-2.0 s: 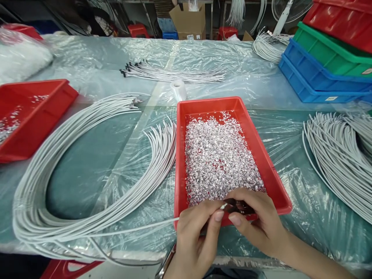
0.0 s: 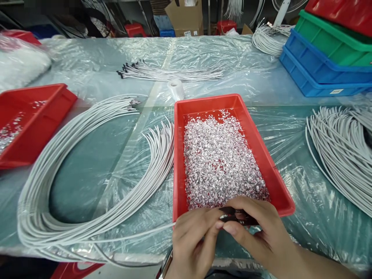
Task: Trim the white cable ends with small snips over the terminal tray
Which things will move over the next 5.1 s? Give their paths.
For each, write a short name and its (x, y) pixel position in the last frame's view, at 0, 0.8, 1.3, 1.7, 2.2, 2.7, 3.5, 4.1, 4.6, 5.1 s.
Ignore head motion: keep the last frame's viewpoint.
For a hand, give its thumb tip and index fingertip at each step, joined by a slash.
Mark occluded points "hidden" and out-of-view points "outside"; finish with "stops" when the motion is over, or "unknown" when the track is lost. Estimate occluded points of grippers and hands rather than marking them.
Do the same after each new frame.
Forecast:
small dark snips: (238, 216) (246, 215) (241, 263) (241, 273) (243, 271) (255, 225) (258, 219) (257, 218) (255, 217) (255, 221)
single white cable: (144, 233) (136, 237) (137, 237) (140, 235) (139, 232) (140, 232) (151, 231) stops
left hand: (217, 220)/(227, 221) (217, 221)/(225, 222) (222, 223)/(235, 221) (225, 227)/(231, 246) (220, 228)/(227, 245) (223, 226)/(229, 238) (224, 222)/(226, 222) (222, 226)/(225, 239) (221, 224)/(222, 242) (222, 224)/(221, 250)
right hand: (223, 225)/(225, 219) (229, 229)/(232, 212) (242, 232)/(225, 227) (240, 234)/(231, 232) (240, 234)/(230, 229) (230, 225)/(229, 225) (233, 217)/(232, 225) (231, 224)/(234, 232) (228, 223)/(231, 232) (230, 228)/(233, 236)

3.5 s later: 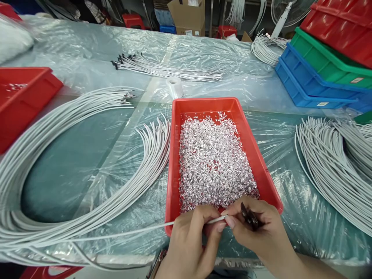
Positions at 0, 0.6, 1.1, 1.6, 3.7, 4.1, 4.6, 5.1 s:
small dark snips: (250, 218) (249, 217) (247, 216) (247, 220) (245, 191) (246, 193) (245, 196) (252, 195)
single white cable: hidden hidden hidden hidden hidden hidden (79, 232) outside
left hand: (218, 221)/(219, 221) (216, 225)/(217, 238) (215, 223)/(215, 241) (215, 223)/(213, 249) outside (133, 205)/(141, 205) (112, 210)/(111, 213) (226, 236)/(238, 232)
right hand: (226, 217)/(224, 224) (224, 223)/(227, 230) (222, 222)/(224, 230) (223, 227)/(226, 234) (228, 195)/(235, 199) (227, 194)/(236, 200) (226, 194)/(238, 205) (234, 190)/(242, 202)

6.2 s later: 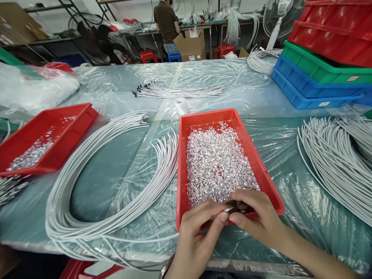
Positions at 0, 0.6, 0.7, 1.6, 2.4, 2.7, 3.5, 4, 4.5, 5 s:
small dark snips: (239, 207) (238, 207) (238, 206) (238, 207) (239, 210) (239, 211) (249, 203) (249, 200) (249, 197) (250, 196)
single white cable: (150, 240) (154, 236) (155, 235) (158, 232) (160, 232) (158, 233) (155, 243) (157, 239) (160, 236) (163, 234)
left hand: (226, 213)/(235, 212) (221, 214)/(229, 211) (223, 215)/(229, 213) (220, 214)/(228, 210) (221, 218)/(226, 211) (218, 220)/(224, 213) (221, 214)/(226, 206) (221, 216)/(228, 207) (223, 216)/(231, 208) (224, 215)/(231, 206)
right hand: (227, 217)/(230, 213) (227, 215)/(227, 211) (228, 216)/(228, 210) (227, 217)/(225, 207) (224, 217)/(228, 215) (225, 218)/(233, 219) (226, 207)/(232, 209) (228, 210)/(233, 212) stops

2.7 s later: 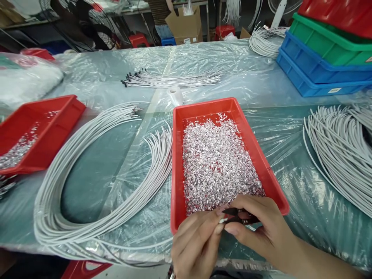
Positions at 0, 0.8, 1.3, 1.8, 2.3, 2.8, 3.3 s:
small dark snips: (239, 216) (251, 208) (251, 204) (251, 200) (253, 200) (251, 198) (256, 206)
single white cable: (145, 246) (143, 257) (146, 251) (149, 248) (153, 246) (155, 244) (154, 243)
left hand: (216, 225)/(223, 219) (219, 218)/(225, 211) (220, 220)/(227, 212) (222, 220)/(231, 214) (223, 218)/(231, 210) stops
right hand: (224, 227)/(232, 225) (225, 213)/(232, 214) (228, 216)/(233, 218) (230, 218)/(236, 216) (231, 215)/(237, 216) (230, 218)/(235, 216) (231, 208)/(233, 215)

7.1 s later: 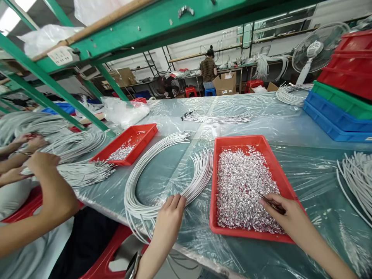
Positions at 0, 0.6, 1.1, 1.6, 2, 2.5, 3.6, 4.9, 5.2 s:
small dark snips: (274, 205) (278, 204) (272, 221) (259, 222) (256, 222) (256, 221) (255, 220) (257, 222) (257, 224)
single white cable: (171, 203) (171, 224) (188, 224) (188, 220) (189, 218) (190, 217) (196, 214) stops
left hand: (183, 201)/(185, 206) (220, 199)/(226, 210) (244, 217)/(249, 230) (244, 219)/(250, 218) (245, 221)/(251, 219) (244, 222)/(249, 221) (239, 225)/(246, 218) (239, 236)/(245, 223) (238, 231)/(243, 220)
right hand: (260, 200)/(262, 208) (263, 199)/(267, 211) (260, 216)/(257, 226) (249, 223)/(247, 220) (248, 226)/(246, 220) (247, 225)/(244, 219) (246, 228)/(241, 209) (246, 229)/(241, 208) (247, 231)/(241, 209)

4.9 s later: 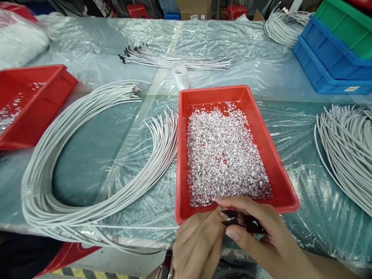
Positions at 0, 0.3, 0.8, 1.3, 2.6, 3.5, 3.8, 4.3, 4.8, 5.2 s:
small dark snips: (243, 222) (244, 223) (256, 222) (255, 217) (260, 208) (258, 205) (257, 205) (258, 210) stops
single white cable: (145, 227) (143, 227) (137, 231) (141, 232) (149, 226) (151, 227) (151, 227) (152, 227) stops
left hand: (216, 228)/(225, 220) (215, 225)/(223, 218) (211, 221)/(218, 213) (217, 224)/(225, 215) (224, 219)/(234, 213) (223, 214)/(232, 208) (223, 216)/(233, 208) (225, 217)/(232, 217) (222, 219)/(232, 221) (221, 219)/(231, 220)
right hand: (227, 230)/(220, 204) (227, 232)/(220, 205) (229, 233)/(228, 211) (227, 221)/(234, 224) (235, 218)/(242, 221) (233, 210)/(246, 219) (234, 210)/(247, 220) (235, 220)/(249, 226) stops

